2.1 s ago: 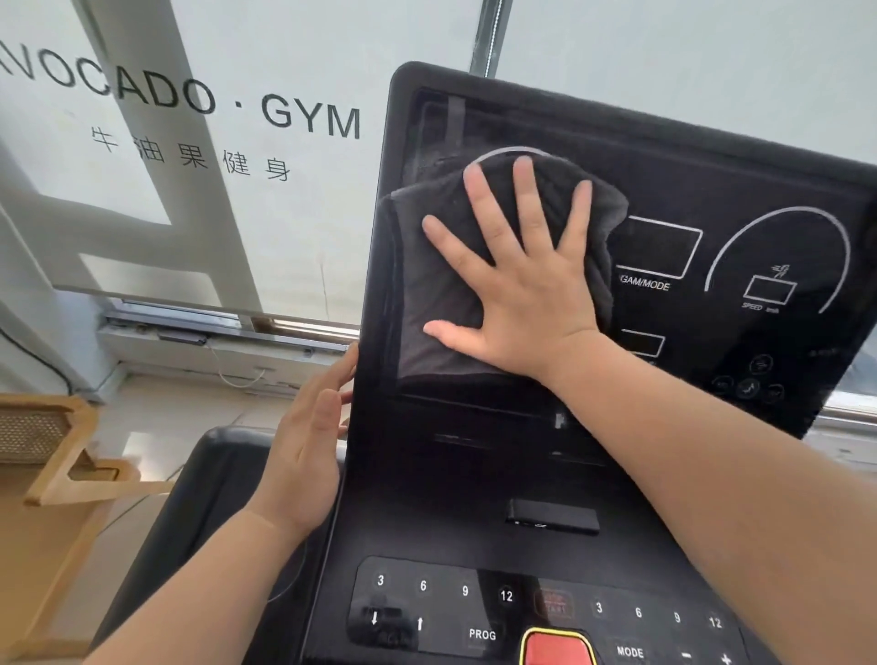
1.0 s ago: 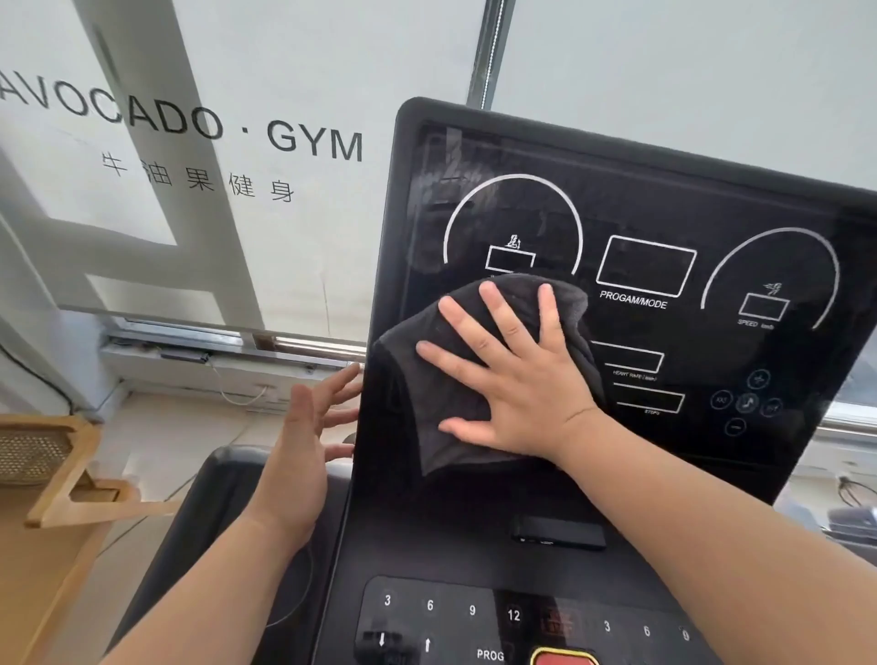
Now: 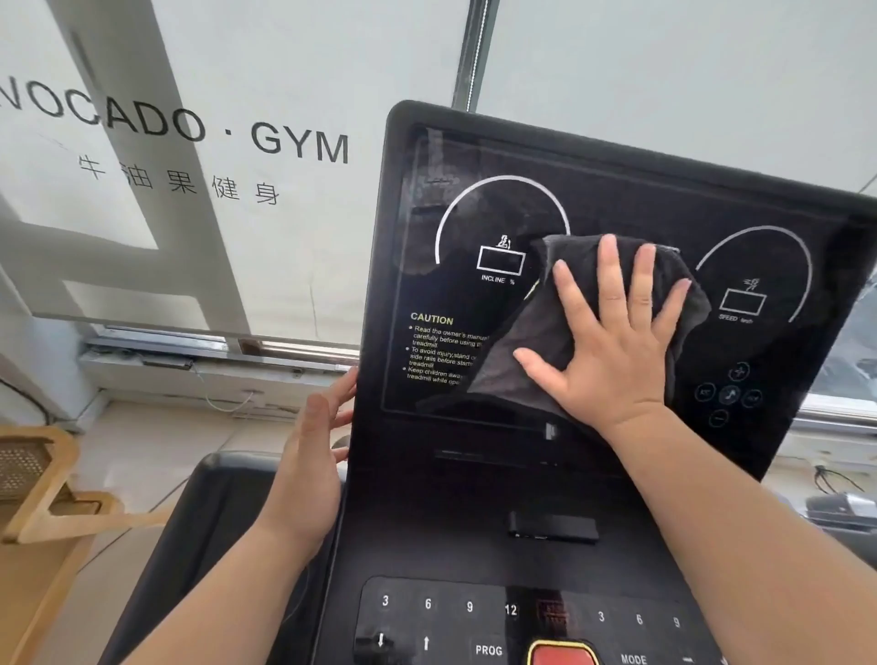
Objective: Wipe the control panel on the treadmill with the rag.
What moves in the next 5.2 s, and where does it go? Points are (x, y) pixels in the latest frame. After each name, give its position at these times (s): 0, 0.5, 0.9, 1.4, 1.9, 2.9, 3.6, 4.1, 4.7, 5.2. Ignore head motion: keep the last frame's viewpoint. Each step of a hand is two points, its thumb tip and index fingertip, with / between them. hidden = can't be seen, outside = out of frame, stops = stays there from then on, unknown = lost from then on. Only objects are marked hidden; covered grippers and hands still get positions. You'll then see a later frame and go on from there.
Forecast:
gray and yellow rag: (600, 326) (459, 212) (627, 274) (455, 259) (646, 219) (608, 246) (757, 307) (682, 390) (793, 279) (764, 386)
left hand: (311, 387)/(367, 360) (308, 386)/(367, 362) (302, 385)/(364, 366) (300, 390)/(352, 366) (317, 384)/(374, 373) (418, 403)/(364, 351) (571, 466)/(510, 397) (564, 460)/(523, 391) (606, 468)/(572, 395) (594, 473)/(561, 399)
right hand: (521, 344)/(562, 260) (385, 243)/(418, 144) (550, 296)/(606, 216) (397, 296)/(407, 210) (562, 218)/(647, 141) (520, 256)/(590, 167) (653, 329)/(719, 248) (630, 409)/(641, 347) (695, 313)/(751, 222) (693, 413)/(754, 321)

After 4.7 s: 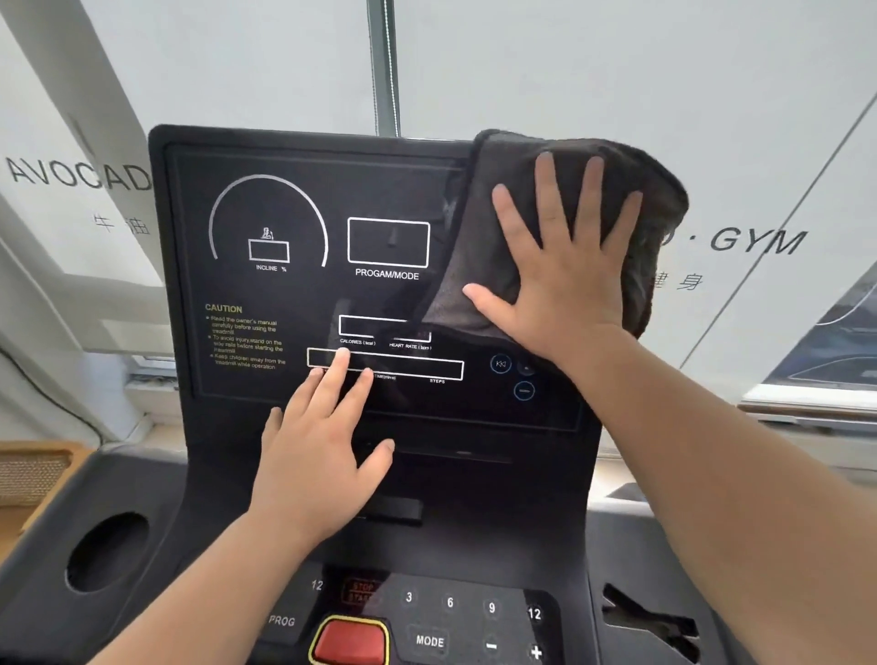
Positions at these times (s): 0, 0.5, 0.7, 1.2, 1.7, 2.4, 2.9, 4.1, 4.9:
gray and yellow rag: (559, 240) (571, 355) (556, 340) (484, 387) (392, 376) (315, 370) (481, 390) (532, 346) (589, 226)
left hand: (390, 441)/(367, 373) (377, 447)/(362, 379) (351, 464)/(333, 394) (299, 506)/(265, 436) (243, 476)/(194, 410) (229, 480)/(180, 409) (240, 476)/(183, 411) (375, 472)/(333, 387) (388, 441)/(346, 362)
right hand: (470, 284)/(506, 189) (507, 388)/(554, 289) (483, 400)/(516, 288) (392, 433)/(438, 328) (330, 430)/(348, 337) (253, 425)/(272, 328) (410, 436)/(447, 338) (460, 391)/(503, 279) (494, 257)/(565, 149)

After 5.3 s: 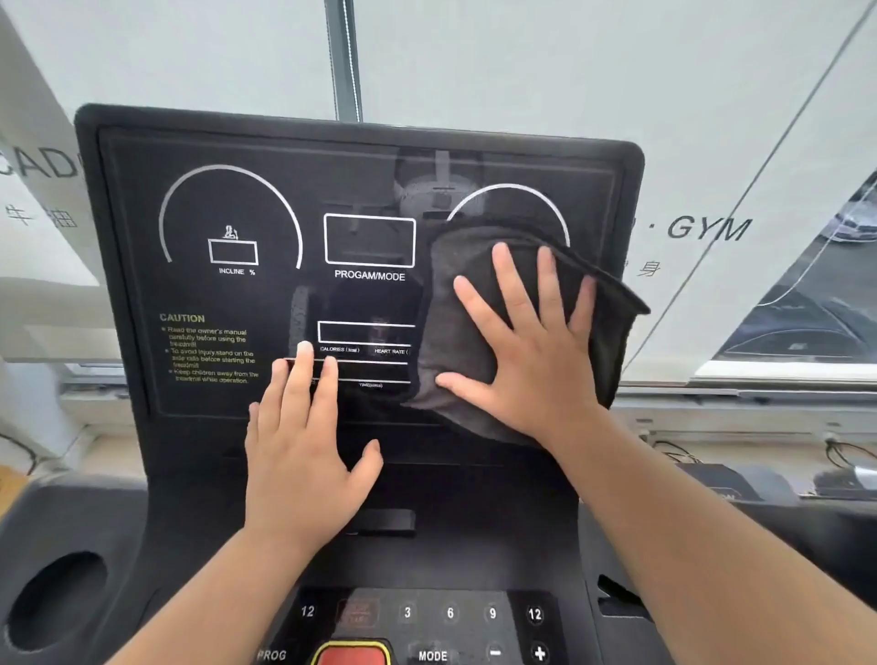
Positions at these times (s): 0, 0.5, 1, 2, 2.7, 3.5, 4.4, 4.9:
gray and yellow rag: (521, 329) (482, 223) (462, 340) (399, 489) (484, 414) (527, 351) (538, 269) (549, 303)
left hand: (371, 444)/(326, 370) (346, 445)/(313, 371) (370, 354)/(339, 324) (402, 397)/(412, 395) (448, 330)/(453, 339) (442, 290)/(450, 291) (302, 337)/(253, 283) (319, 329)/(266, 271)
right hand: (441, 376)/(466, 276) (370, 243)/(426, 129) (469, 298)/(468, 233) (450, 402)/(437, 342) (539, 335)/(500, 336) (494, 317)/(550, 270) (469, 226)/(486, 159) (489, 262)/(565, 191)

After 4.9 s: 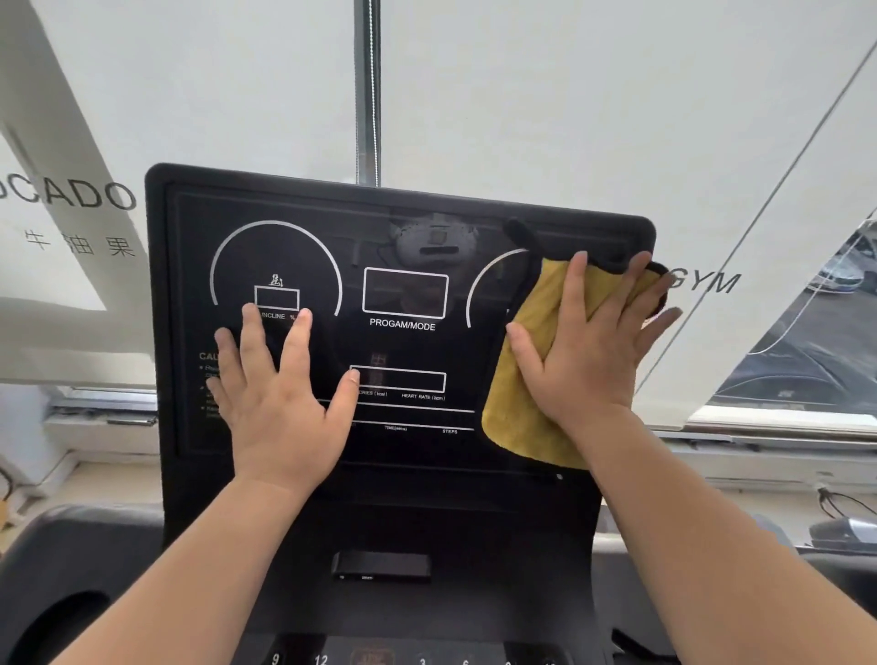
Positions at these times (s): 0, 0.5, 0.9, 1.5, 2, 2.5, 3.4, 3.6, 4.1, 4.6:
gray and yellow rag: (569, 357) (560, 417) (541, 297) (549, 346) (451, 415) (423, 287) (322, 279) (253, 332) (322, 336) (234, 404)
left hand: (351, 373)/(304, 316) (347, 376)/(302, 317) (332, 387)/(292, 322) (272, 393)/(188, 338) (242, 414)/(173, 350) (179, 419)/(152, 345) (140, 464)/(149, 381) (132, 464)/(150, 386) (137, 492)/(157, 422) (112, 521)/(152, 467)
right hand: (514, 316)/(583, 255) (474, 419)/(500, 338) (436, 266)/(500, 185) (474, 310)/(539, 235) (349, 443)/(373, 334) (316, 266)/(394, 172) (214, 259)/(278, 161) (146, 338)/(177, 237) (237, 323)/(281, 228) (144, 421)/(159, 325)

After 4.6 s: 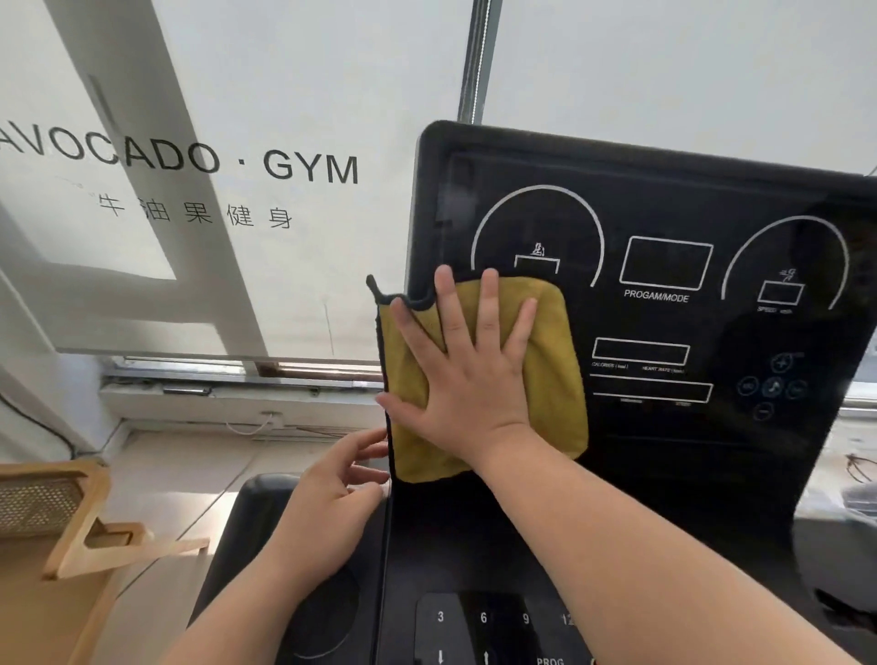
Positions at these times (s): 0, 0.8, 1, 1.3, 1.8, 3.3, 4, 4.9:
gray and yellow rag: (480, 377) (500, 366) (501, 424) (653, 402) (574, 336) (762, 327) (764, 446) (802, 603)
left hand: (376, 492)/(403, 439) (379, 489)/(372, 429) (408, 480)/(385, 413) (460, 477)/(393, 406) (478, 471)/(409, 405) (563, 530)/(523, 455) (604, 561)/(557, 481) (527, 636)/(482, 572)
right hand: (382, 394)/(402, 296) (398, 366)/(450, 269) (416, 457)/(423, 366) (555, 395)/(602, 310) (483, 359)/(488, 266) (690, 283)/(770, 227) (695, 474)/(721, 404) (730, 615)/(714, 547)

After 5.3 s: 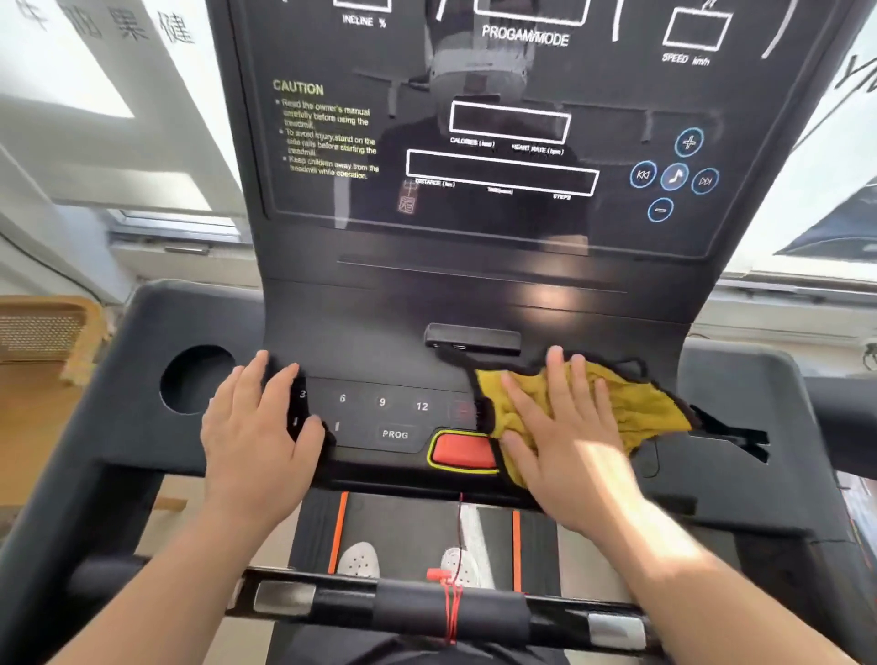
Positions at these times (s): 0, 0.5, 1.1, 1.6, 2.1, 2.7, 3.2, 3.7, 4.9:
gray and yellow rag: (575, 414) (404, 422) (330, 406) (474, 366) (411, 367) (527, 418) (574, 452) (592, 475) (358, 447)
left hand: (310, 419)/(289, 377) (241, 424)/(250, 380) (213, 426)/(242, 402) (232, 409)/(239, 382) (271, 403)/(272, 369) (352, 423)/(348, 389) (385, 437)/(372, 402) (412, 444)/(400, 406) (226, 442)/(229, 400)
right hand: (511, 430)/(515, 377) (311, 446)/(358, 379) (245, 441)/(252, 381) (408, 370)/(447, 310) (350, 390)/(360, 333) (460, 433)/(495, 362) (525, 483)/(513, 426) (533, 519)/(552, 435) (239, 485)/(280, 387)

